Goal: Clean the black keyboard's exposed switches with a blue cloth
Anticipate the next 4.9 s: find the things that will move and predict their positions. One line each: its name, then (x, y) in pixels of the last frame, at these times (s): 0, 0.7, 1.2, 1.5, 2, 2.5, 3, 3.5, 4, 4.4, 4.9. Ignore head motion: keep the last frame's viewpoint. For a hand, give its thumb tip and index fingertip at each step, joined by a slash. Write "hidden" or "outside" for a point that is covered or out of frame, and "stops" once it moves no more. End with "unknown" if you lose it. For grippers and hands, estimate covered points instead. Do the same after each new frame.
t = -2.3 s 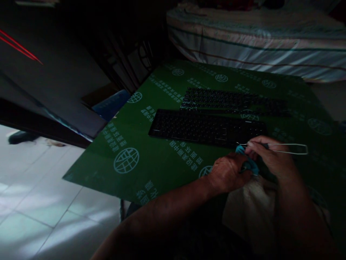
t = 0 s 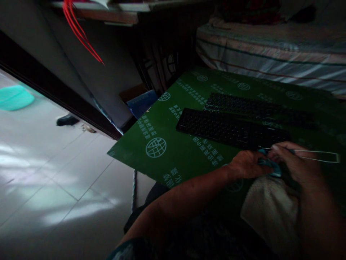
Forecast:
blue cloth: (270, 164) (271, 164) (268, 162) (267, 160) (264, 158) (264, 158) (262, 157) stops
wire keycap puller: (298, 153) (298, 152) (295, 149) (293, 147) (290, 148) (289, 149) (285, 151) (283, 150) stops
left hand: (275, 172)/(269, 167) (274, 168)/(268, 165) (265, 171)/(267, 167) (262, 171)/(266, 166) (259, 169)/(263, 162) (259, 169)/(262, 161) (257, 167)/(261, 162) (256, 167)/(259, 161) (258, 167)/(260, 162) (257, 165)/(258, 162) (256, 164)/(257, 161)
right hand: (272, 147)/(272, 150) (272, 145)/(272, 149) (273, 142)/(270, 148) (271, 141)/(270, 148) (268, 141)/(267, 147) (267, 142)/(265, 146) (264, 143)/(262, 147) stops

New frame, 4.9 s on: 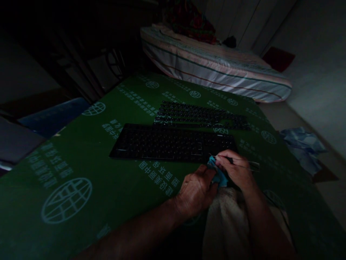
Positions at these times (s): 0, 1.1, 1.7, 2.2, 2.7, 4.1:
blue cloth: (217, 172) (217, 172) (221, 172) (227, 177) (225, 185) (219, 179)
wire keycap puller: (234, 161) (233, 160) (241, 158) (243, 160) (240, 161) (233, 164)
left hand: (214, 185)/(215, 179) (214, 185)/(214, 179) (218, 190)/(220, 186) (227, 199)/(229, 193) (223, 192)/(215, 160) (213, 184)/(213, 172)
right hand: (218, 157)/(216, 160) (217, 157)/(216, 161) (228, 154)/(227, 157) (240, 157)/(236, 159) (237, 159)/(234, 161) (217, 160)/(215, 163)

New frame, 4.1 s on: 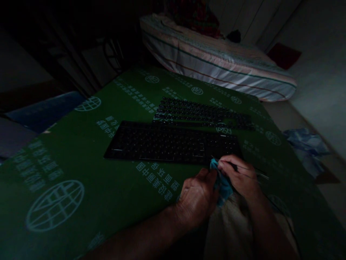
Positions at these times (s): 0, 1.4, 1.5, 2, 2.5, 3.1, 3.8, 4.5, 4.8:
wire keycap puller: (238, 168) (236, 165) (237, 166) (236, 166) (236, 166) (237, 166) (241, 164) stops
left hand: (216, 188)/(216, 175) (213, 185)/(216, 176) (214, 185)/(216, 175) (212, 184)/(214, 175) (213, 184)/(215, 176) (213, 184)/(214, 177) (215, 187)/(217, 178) (221, 190)/(215, 162) (222, 188)/(220, 167)
right hand: (220, 163)/(218, 165) (219, 160)/(217, 165) (219, 160)/(217, 166) (219, 160)/(217, 166) (219, 159)/(217, 165) (219, 160)/(217, 166) (223, 158)/(221, 165) stops

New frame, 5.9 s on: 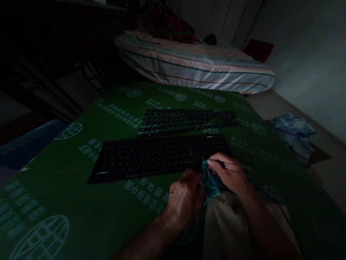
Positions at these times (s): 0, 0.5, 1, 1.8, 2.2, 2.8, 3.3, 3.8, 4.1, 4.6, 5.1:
left hand: (198, 187)/(202, 184) (197, 186)/(201, 181) (198, 188)/(202, 185) (196, 187)/(200, 185) (193, 182)/(195, 180) (196, 180)/(195, 177) (196, 180)/(195, 177) (196, 180)/(194, 178) (197, 183)/(195, 181) (196, 184)/(195, 183) (194, 188)/(196, 186)

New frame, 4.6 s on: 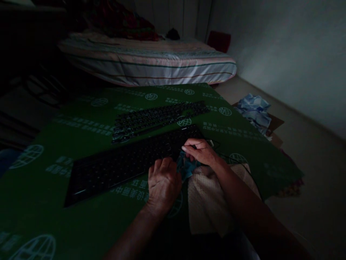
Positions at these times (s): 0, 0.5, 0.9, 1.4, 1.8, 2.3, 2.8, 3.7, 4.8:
left hand: (175, 171)/(175, 170) (175, 174)/(176, 172) (174, 175)/(176, 173) (181, 179)/(184, 180) (185, 180)/(188, 180) (191, 181)/(191, 179) (192, 181)/(195, 177) (188, 184)/(183, 154) (186, 171)/(188, 163)
right hand: (183, 148)/(186, 153) (183, 150)/(186, 156) (183, 151)/(186, 157) (183, 152)/(186, 158) (185, 153)/(187, 158) (187, 154)/(188, 159) (192, 148)/(193, 152) (195, 148)/(195, 149) (186, 153)/(187, 156)

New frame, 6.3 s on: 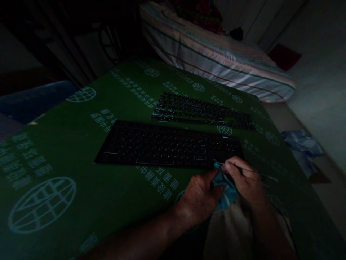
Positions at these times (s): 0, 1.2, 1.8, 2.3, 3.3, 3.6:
blue cloth: (225, 188) (226, 189) (227, 189) (231, 188) (229, 182) (228, 180)
wire keycap puller: (244, 171) (245, 171) (247, 170) (257, 171) (249, 167) (249, 166)
left hand: (221, 189)/(228, 184) (222, 191)/(229, 188) (223, 192)/(229, 187) (225, 197)/(234, 189) (226, 203)/(227, 187) (224, 200)/(224, 185)
right hand: (226, 165)/(224, 171) (227, 165)/(225, 172) (229, 164)/(227, 173) (236, 163)/(234, 173) (233, 162)/(228, 165) (231, 163)/(226, 165)

